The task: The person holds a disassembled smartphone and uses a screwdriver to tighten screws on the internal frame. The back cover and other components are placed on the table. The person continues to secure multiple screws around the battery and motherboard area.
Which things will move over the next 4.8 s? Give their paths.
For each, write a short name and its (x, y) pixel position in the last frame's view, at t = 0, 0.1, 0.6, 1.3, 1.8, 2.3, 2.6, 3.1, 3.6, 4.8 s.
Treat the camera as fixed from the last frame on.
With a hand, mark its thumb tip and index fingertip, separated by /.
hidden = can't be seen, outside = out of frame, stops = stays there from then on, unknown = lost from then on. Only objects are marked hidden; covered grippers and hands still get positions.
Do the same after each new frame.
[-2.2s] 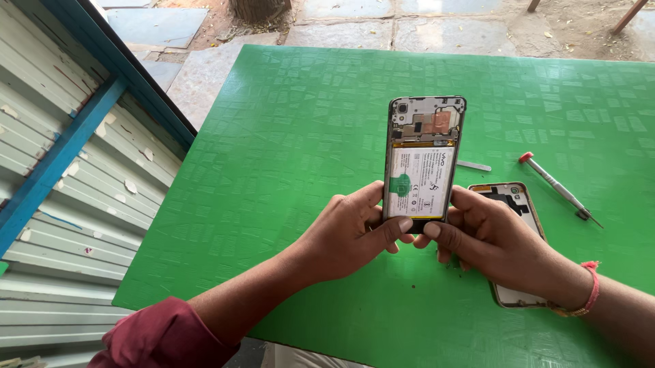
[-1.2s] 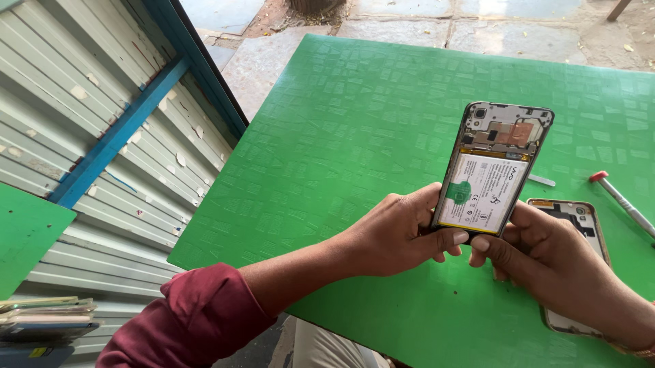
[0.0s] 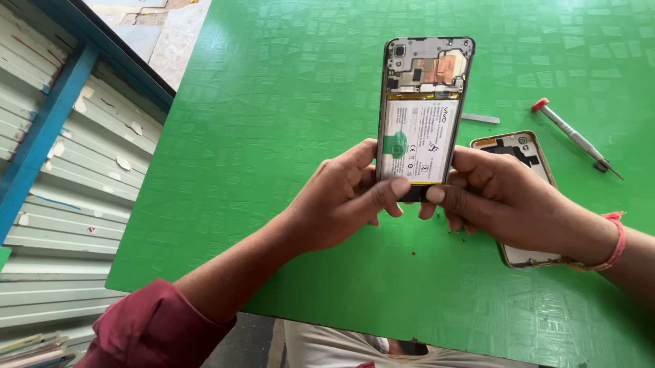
opened smartphone with exposed battery: (423, 121) (419, 127) (367, 140) (385, 177) (387, 178) (388, 179) (386, 181) (394, 184) (394, 178) (398, 176)
small black plastic speaker cover: (416, 193) (408, 198) (377, 204) (392, 237) (419, 210) (421, 220) (395, 237) (400, 238) (398, 239) (388, 243)
left hand: (400, 184)/(404, 158) (395, 168)/(401, 152) (351, 144)/(346, 115) (374, 177)/(360, 113) (374, 179)/(358, 115) (377, 178)/(363, 116) (375, 179)/(360, 115) (382, 185)/(370, 114) (384, 181)/(369, 105) (385, 182)/(370, 100)
right hand: (434, 195)/(414, 181) (435, 199)/(415, 189) (453, 175)/(434, 174) (424, 256)/(415, 224) (444, 213)/(442, 200) (446, 234)/(442, 212) (424, 252)/(419, 232) (430, 242)/(413, 224) (429, 243)/(408, 225) (431, 251)/(401, 237)

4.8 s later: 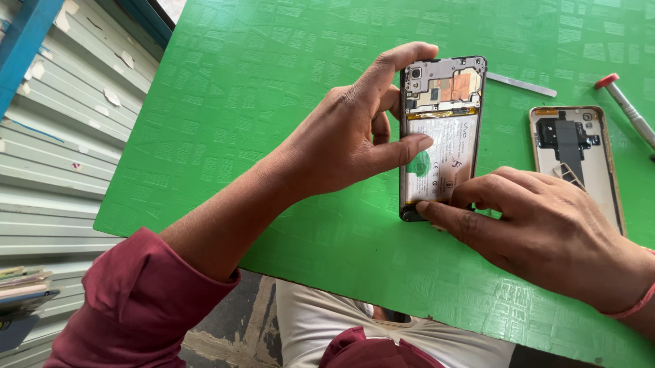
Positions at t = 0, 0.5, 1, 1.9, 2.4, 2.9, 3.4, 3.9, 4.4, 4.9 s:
opened smartphone with exposed battery: (441, 139) (442, 140) (442, 133) (466, 113) (501, 91) (503, 88) (477, 66) (473, 67) (467, 73) (469, 73)
small black plastic speaker cover: (413, 214) (427, 210) (429, 204) (442, 197) (461, 181) (459, 180) (466, 161) (462, 160) (458, 166) (464, 168)
left hand: (424, 145)/(425, 43) (423, 148)/(422, 47) (427, 138)/(425, 39) (439, 124)/(428, 9) (443, 175)/(453, 121) (453, 178)/(457, 124) (444, 165)/(450, 99) (444, 164)/(450, 101) (445, 170)/(449, 115) (445, 167)/(454, 119)
right hand: (459, 227)/(431, 209) (468, 237)/(418, 212) (462, 238)/(424, 215) (471, 202)/(458, 173) (489, 179)/(470, 147) (478, 184)/(474, 141) (534, 144)/(474, 127) (501, 171)/(468, 127) (489, 178)/(465, 129) (503, 170)/(469, 140)

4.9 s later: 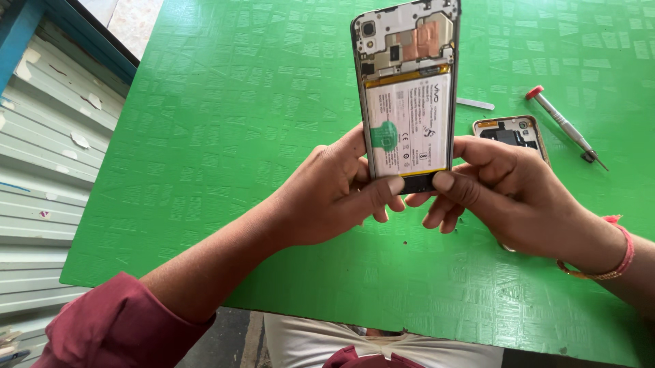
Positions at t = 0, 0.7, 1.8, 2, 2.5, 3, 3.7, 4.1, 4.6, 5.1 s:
opened smartphone with exposed battery: (407, 100) (407, 101) (406, 107) (407, 110) (420, 136) (424, 145) (429, 150) (427, 151) (425, 154) (424, 159)
small black plastic speaker cover: (416, 183) (413, 185) (410, 186) (408, 190) (403, 209) (404, 217) (404, 222) stops
left hand: (397, 184)/(401, 141) (394, 183)/(394, 137) (391, 187)/(396, 136) (388, 191)/(394, 140) (385, 212)/(398, 165) (382, 219)/(393, 177) (388, 218)/(405, 181) (374, 218)/(386, 186) (380, 217)/(396, 176) (379, 225)/(400, 174)
right hand: (449, 182)/(419, 157) (462, 168)/(420, 156) (450, 178)/(426, 150) (450, 180)/(426, 159) (457, 154)/(437, 135) (470, 139)/(447, 158) (495, 121)/(455, 155) (484, 129)/(457, 131) (477, 129)/(453, 129) (479, 127)/(458, 123)

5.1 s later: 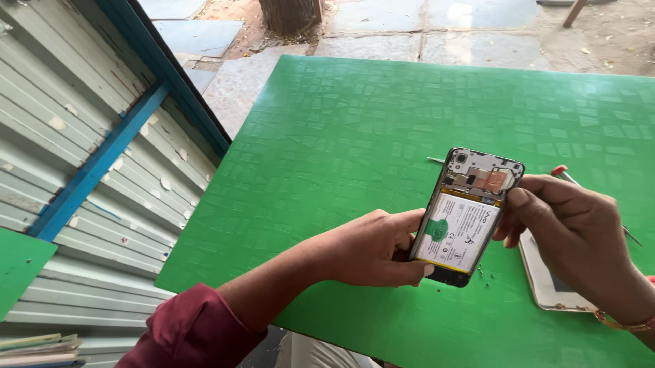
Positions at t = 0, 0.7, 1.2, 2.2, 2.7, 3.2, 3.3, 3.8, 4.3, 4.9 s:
opened smartphone with exposed battery: (467, 217) (457, 229) (457, 229) (456, 235) (437, 242) (432, 240) stops
small black plastic speaker cover: (444, 275) (442, 284) (441, 282) (452, 294) (440, 296) (438, 285) stops
white screwdriver with red cap: (570, 180) (570, 180) (570, 180) (570, 180) hidden hidden hidden (588, 179) (579, 213) (526, 216)
left hand: (423, 272)/(443, 228) (430, 257)/(439, 229) (432, 257)/(442, 230) (432, 224)/(431, 165) (410, 226)/(405, 185) (407, 232)/(395, 196) (406, 232)/(395, 196) (427, 297)/(437, 213) (437, 293)/(453, 286) (438, 284)/(453, 274)
right hand: (518, 194)/(497, 188) (510, 205)/(478, 208) (506, 207)/(475, 207) (492, 206)/(469, 207) (578, 156)/(564, 151) (542, 177)/(542, 166) (541, 179)/(540, 169) (589, 190)/(604, 181) (599, 230)/(613, 175) (535, 238)/(561, 195)

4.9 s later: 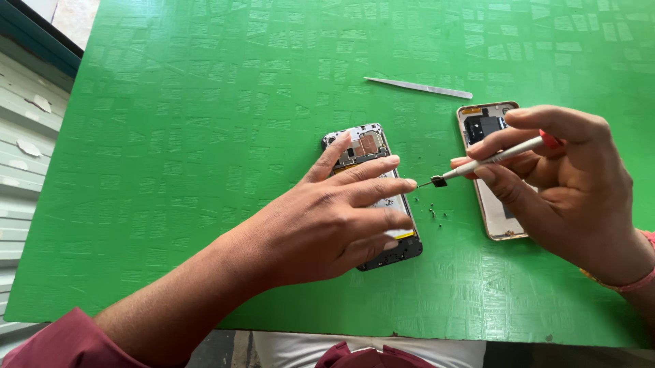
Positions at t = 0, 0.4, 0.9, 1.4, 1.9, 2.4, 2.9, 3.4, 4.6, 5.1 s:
opened smartphone with exposed battery: (372, 199) (372, 199) (372, 199) (372, 199) (372, 199) (372, 199) (372, 199) (372, 199) (371, 184) (361, 192)
small black plastic speaker cover: (392, 254) (392, 254) (392, 254) (392, 254) (392, 254) (392, 254) (392, 254) (392, 254) (397, 241) (390, 246)
white screwdriver with red cap: (493, 159) (497, 182) (522, 187) (509, 193) (505, 193) (498, 210) (492, 215) (506, 216) (478, 211) (467, 195)
left hand: (390, 244)/(405, 229) (400, 228)/(398, 196) (399, 220)/(395, 191) (401, 229)/(397, 203) (399, 218)/(399, 208) (403, 223)/(411, 209) (409, 226)/(408, 215) (405, 237)/(411, 222) (396, 262)/(404, 220) (397, 260)/(405, 223)
right hand: (492, 175)/(524, 119) (494, 199)/(508, 138) (515, 196)/(564, 134) (499, 207)/(497, 190) (493, 199)/(503, 175) (503, 220)/(519, 193) (493, 226)/(489, 215) (484, 233)/(473, 211) (479, 229)/(454, 202) (478, 199)/(464, 147)

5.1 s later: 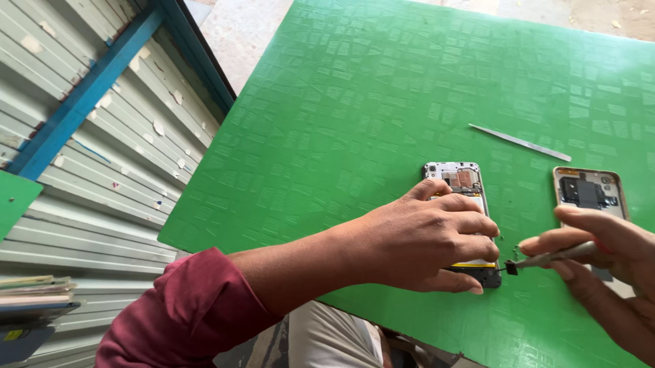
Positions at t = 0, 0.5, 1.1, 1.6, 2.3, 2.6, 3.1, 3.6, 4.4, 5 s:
opened smartphone with exposed battery: (461, 221) (464, 219) (467, 219) (466, 222) (472, 220) (474, 227) (477, 232) (474, 233) (477, 233) (479, 238)
small black plastic speaker cover: (477, 276) (477, 276) (478, 277) (479, 279) (481, 279) (486, 284) (486, 290) (483, 291) (482, 291) (477, 295)
white screwdriver with red cap: (555, 257) (543, 256) (544, 265) (535, 269) (538, 260) (535, 271) (531, 285) (531, 279) (602, 234) (597, 231)
left hand: (475, 294)/(489, 262) (469, 295)/(486, 257) (475, 296)/(489, 257) (471, 297)/(490, 260) (468, 297)/(488, 251) (471, 291)/(489, 242) (470, 301)/(497, 249) (470, 304)/(494, 251) (466, 307)/(494, 255) (478, 288)/(485, 252)
right hand: (566, 263)/(563, 210) (548, 268)/(545, 218) (528, 279)/(533, 235) (533, 293)/(538, 254) (535, 287)/(533, 235) (529, 291)/(512, 247) (528, 303)/(510, 261) (526, 304)/(516, 253) (574, 248)/(616, 187) (571, 241)/(617, 187)

